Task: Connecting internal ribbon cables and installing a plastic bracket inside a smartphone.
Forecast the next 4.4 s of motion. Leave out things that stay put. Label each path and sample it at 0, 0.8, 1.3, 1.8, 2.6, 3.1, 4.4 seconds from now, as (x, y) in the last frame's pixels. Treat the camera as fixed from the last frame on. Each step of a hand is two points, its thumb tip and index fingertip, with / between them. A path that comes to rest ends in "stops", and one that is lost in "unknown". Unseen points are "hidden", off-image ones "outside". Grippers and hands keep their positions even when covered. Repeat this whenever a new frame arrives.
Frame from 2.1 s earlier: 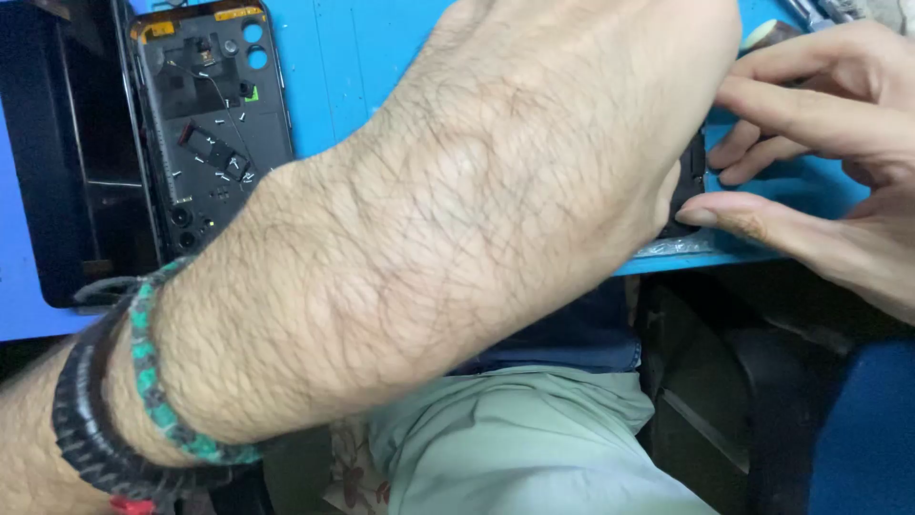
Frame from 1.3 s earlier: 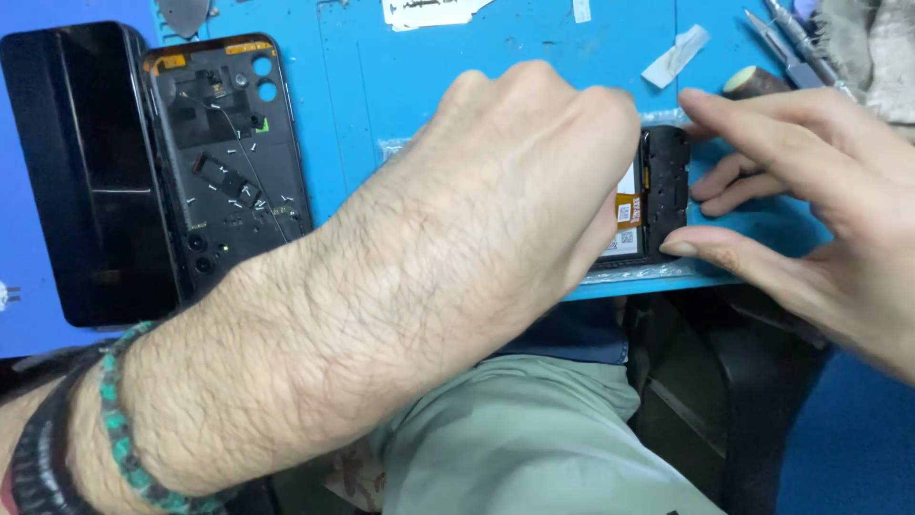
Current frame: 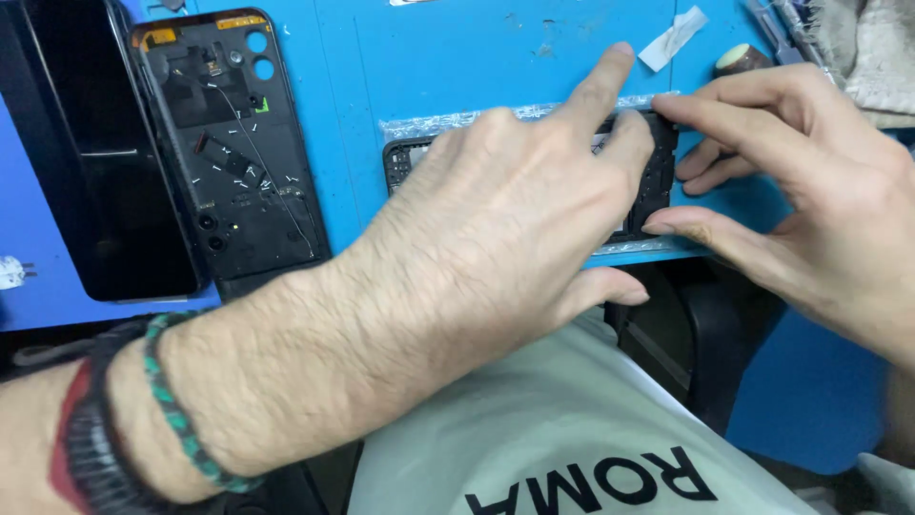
black plastic bracket: (658, 172) (820, 176) (693, 156) stops
thin black antenna cable: (259, 157) (259, 157) (259, 157) (259, 157) (240, 139) (195, 166) (779, 213)
left hand: (644, 303)/(614, 128) (602, 185)/(645, 134) (635, 195)/(663, 153) (274, 453)/(306, 425) (177, 411)/(190, 399) (187, 386)/(178, 375) (690, 200)/(687, 206)
right hand: (659, 228)/(666, 93) (799, 181)/(820, 141) (812, 128)/(846, 74) (604, 115)/(574, 52) (291, 194)/(263, 145) (217, 174)/(196, 172) (850, 181)/(846, 159)

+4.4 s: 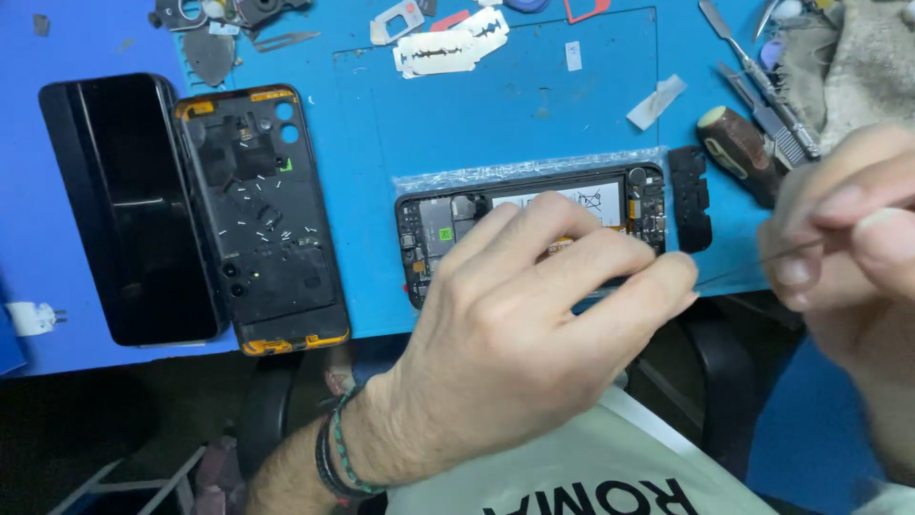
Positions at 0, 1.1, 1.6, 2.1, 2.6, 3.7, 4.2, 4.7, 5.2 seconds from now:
thin black antenna cable: (758, 262) (642, 255) (632, 256) (585, 231) (525, 189) (559, 192) (539, 189) (530, 175) (527, 174)
left hand: (673, 256)/(671, 262) (564, 172)/(573, 131) (541, 218)/(550, 176) (520, 225)/(516, 237) (460, 210)/(454, 221) (536, 184)/(510, 215) (503, 180)/(511, 195) (476, 159)/(503, 178) (482, 152)/(501, 173)

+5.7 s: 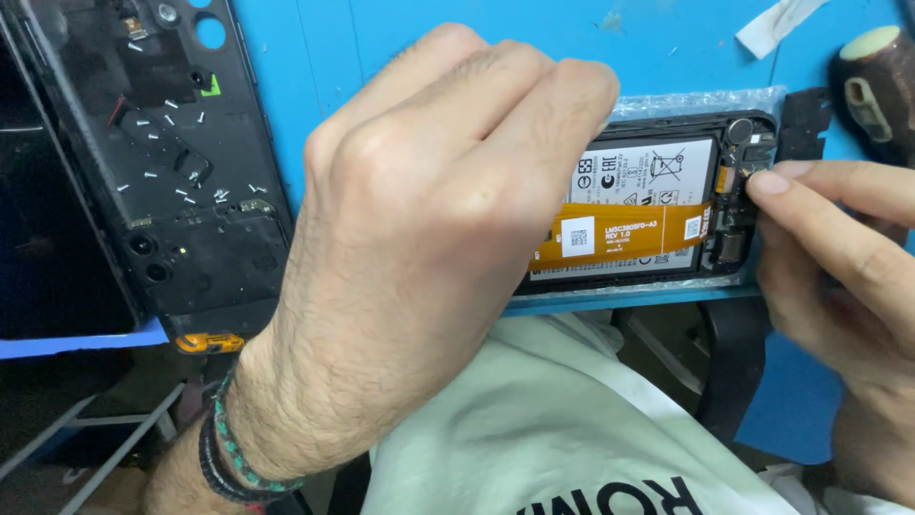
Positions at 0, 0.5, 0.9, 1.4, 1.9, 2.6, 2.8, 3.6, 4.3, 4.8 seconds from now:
thin black antenna cable: (609, 126) (605, 124) (603, 87) (612, 117) (621, 127) (632, 127) (637, 129) (642, 130) stops
left hand: (550, 70)/(577, 123) (524, 99)/(553, 150) (506, 95)/(535, 146) (515, 117)/(548, 166) (524, 102)/(568, 151) (538, 96)/(571, 148) (532, 96)/(572, 152) (525, 97)/(568, 162) (532, 97)/(576, 152) (533, 90)/(581, 150)
right hand: (776, 216)/(762, 183) (784, 217)/(764, 182) (792, 236)/(773, 196) (768, 228)/(756, 190) (774, 258)/(791, 202) (784, 221)/(759, 195) (775, 235)/(760, 188) (778, 226)/(755, 186) (768, 230)/(750, 186) (769, 227)/(749, 183)

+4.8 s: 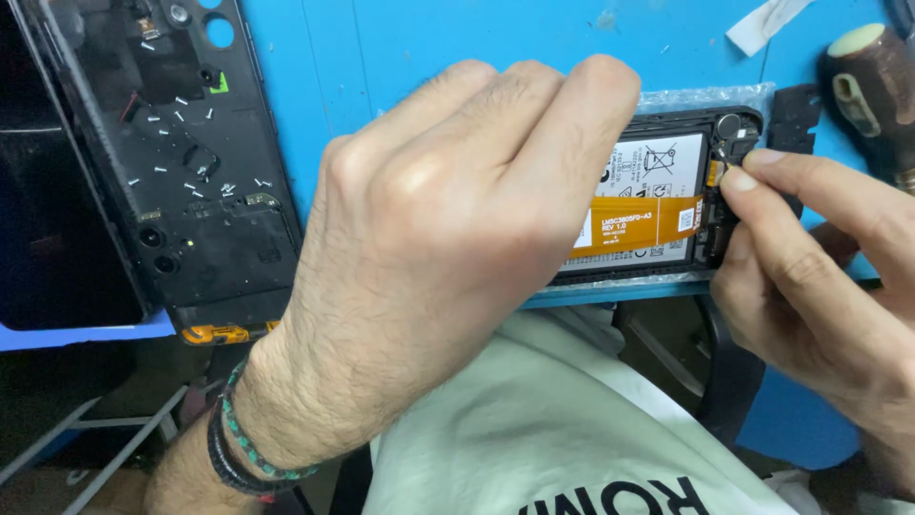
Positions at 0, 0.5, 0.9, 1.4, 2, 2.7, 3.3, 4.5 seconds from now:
left hand: (517, 92)/(561, 148) (515, 89)/(558, 140) (509, 93)/(552, 144) (509, 93)/(552, 144) (506, 92)/(545, 141) (505, 90)/(542, 141) (513, 80)/(550, 133) (511, 80)/(543, 130)

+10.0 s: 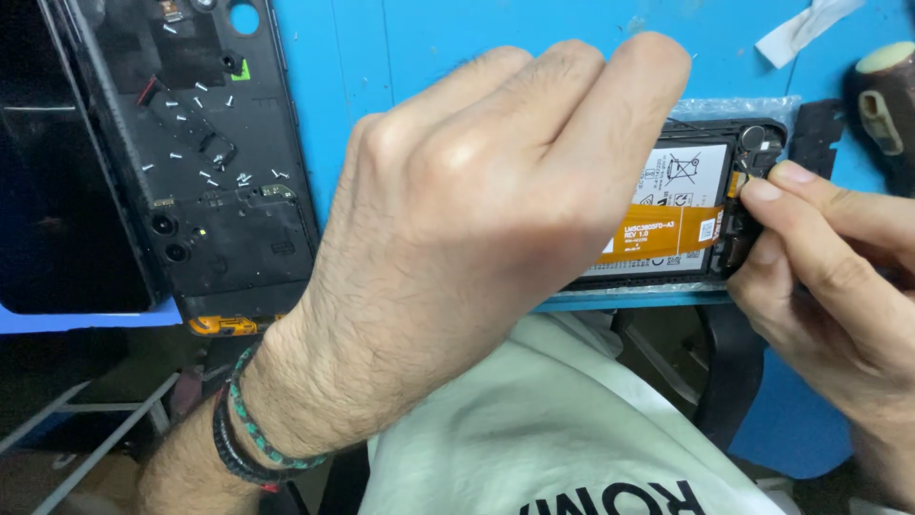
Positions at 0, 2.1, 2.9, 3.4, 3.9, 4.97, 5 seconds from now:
thin black antenna cable: (672, 119) hidden (707, 100) (674, 110) (677, 101) (628, 112) (628, 112)
left hand: (536, 86)/(560, 139) (648, 0)/(677, 54) (613, 42)/(650, 36) (593, 90)/(646, 47) (589, 89)/(652, 47) (705, 249)/(719, 200) (698, 245)/(712, 195)

